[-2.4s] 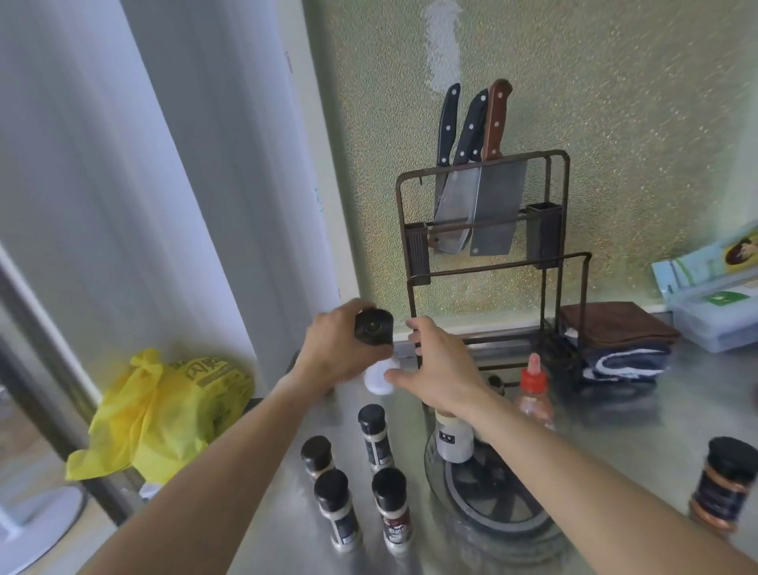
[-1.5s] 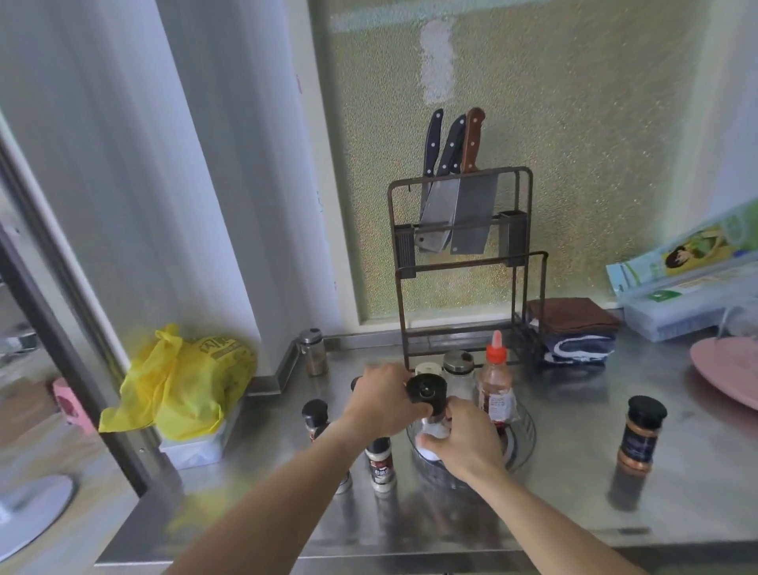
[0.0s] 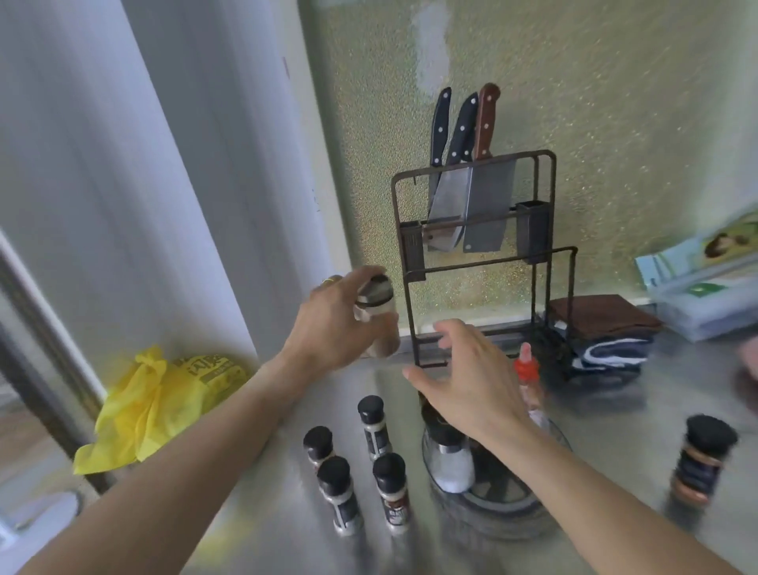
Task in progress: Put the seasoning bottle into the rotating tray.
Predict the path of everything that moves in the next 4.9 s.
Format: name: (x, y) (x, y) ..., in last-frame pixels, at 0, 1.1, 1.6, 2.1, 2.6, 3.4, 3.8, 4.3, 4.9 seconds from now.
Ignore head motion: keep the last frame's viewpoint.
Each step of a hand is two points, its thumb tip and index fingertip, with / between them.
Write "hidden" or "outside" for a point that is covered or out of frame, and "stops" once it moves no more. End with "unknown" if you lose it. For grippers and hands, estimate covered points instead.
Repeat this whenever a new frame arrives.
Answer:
glass shaker with metal lid: (378, 315) (489, 481) (442, 456) stops
black-capped jar of pale seasoning: (340, 496) (340, 496) (339, 494) (389, 462) (536, 439) (475, 499) (473, 489) (471, 478) (471, 478)
black-capped jar of pale seasoning with red label: (393, 492) (393, 492) (395, 490) (455, 489) (571, 445) (510, 485) stops
black-capped jar of orange spice: (701, 461) (701, 461) (701, 461) (701, 461) (701, 461) (701, 461) (701, 461) (702, 456) (551, 467)
squeeze bottle with red nozzle: (529, 387) (529, 387) (529, 387) (529, 387) (529, 387) (529, 387) (529, 387) (556, 443) (550, 428)
left hand: (392, 314)/(385, 271) (466, 493)/(457, 477) (362, 504)/(325, 487) (410, 469)/(366, 418) (547, 426)/(530, 405) (483, 483)/(482, 458) (538, 499)/(514, 410) (568, 437)/(542, 412) (524, 430)/(508, 451)
right hand: (401, 364)/(433, 321) (475, 517)/(497, 470) (374, 506)/(397, 470) (426, 506)/(451, 482) (555, 456)/(565, 428) (516, 516)/(520, 492) (628, 474)/(652, 476) (686, 458)/(720, 448) (538, 479)/(555, 438)

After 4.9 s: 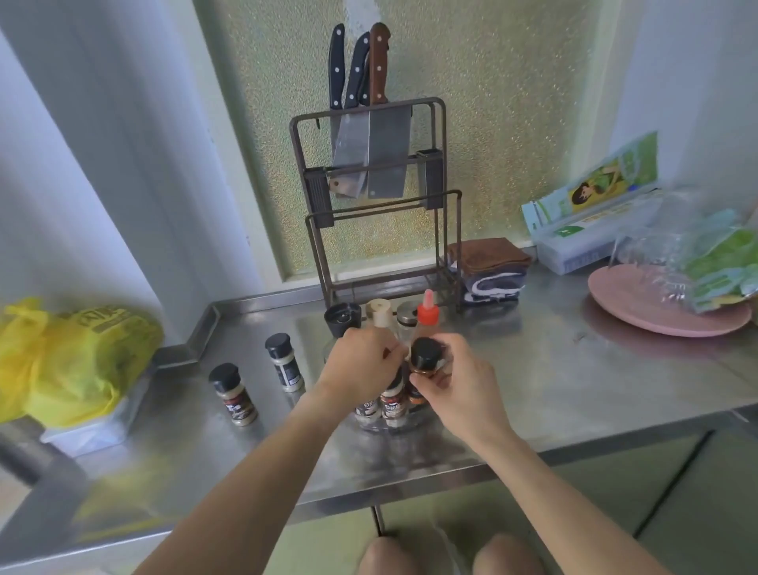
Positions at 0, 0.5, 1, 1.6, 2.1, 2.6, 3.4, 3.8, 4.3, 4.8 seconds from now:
salt grinder with black top: (342, 322) (342, 322) (342, 322) (342, 322) (342, 322) (342, 322) (342, 322) (342, 322) (264, 318) (176, 282)
glass shaker with metal lid: (326, 368) (326, 368) (326, 368) (326, 368) (326, 368) (326, 368) (326, 368) (326, 368) (270, 365) (182, 317)
black-capped spice jar with red label: (235, 396) (235, 396) (234, 394) (287, 272) (367, 325) (376, 337) (367, 344) (367, 344) (318, 341) (225, 308)
black-capped spice jar with dark label: (285, 364) (285, 364) (278, 371) (348, 263) (389, 329) (391, 336) (396, 339) (396, 339) (346, 335) (249, 301)
black-capped jar of pale seasoning: (367, 405) (367, 405) (367, 405) (367, 405) (367, 405) (367, 405) (367, 405) (367, 405) (311, 387) (218, 345)
black-capped jar of pale seasoning with red label: (394, 401) (394, 401) (394, 401) (394, 401) (394, 401) (394, 401) (394, 401) (394, 401) (337, 388) (239, 342)
black-capped jar of orange spice: (423, 371) (413, 378) (409, 376) (409, 376) (409, 376) (409, 376) (409, 376) (409, 376) (357, 375) (256, 329)
round clear rotating tray: (393, 395) (393, 395) (393, 395) (393, 395) (393, 395) (393, 395) (393, 395) (386, 393) (336, 390) (242, 345)
squeeze bottle with red nozzle: (428, 320) (428, 320) (428, 320) (428, 320) (428, 320) (428, 320) (428, 320) (428, 320) (357, 336) (252, 294)
left hand: (401, 344)/(390, 363) (331, 327)/(333, 320) (242, 385)/(235, 353) (297, 269)/(290, 241) (365, 328)/(364, 313) (376, 347)/(366, 318) (298, 367)/(304, 345) (325, 399)/(340, 382) (286, 391)/(295, 384) (197, 354)/(215, 351)
right hand: (410, 381)/(425, 347) (414, 390)/(434, 355) (264, 354)/(254, 330) (341, 262)/(331, 247) (389, 314)/(391, 306) (388, 336)/(387, 320) (463, 326)/(460, 321) (441, 366)/(430, 352) (392, 363)/(375, 365) (288, 319)/(277, 326)

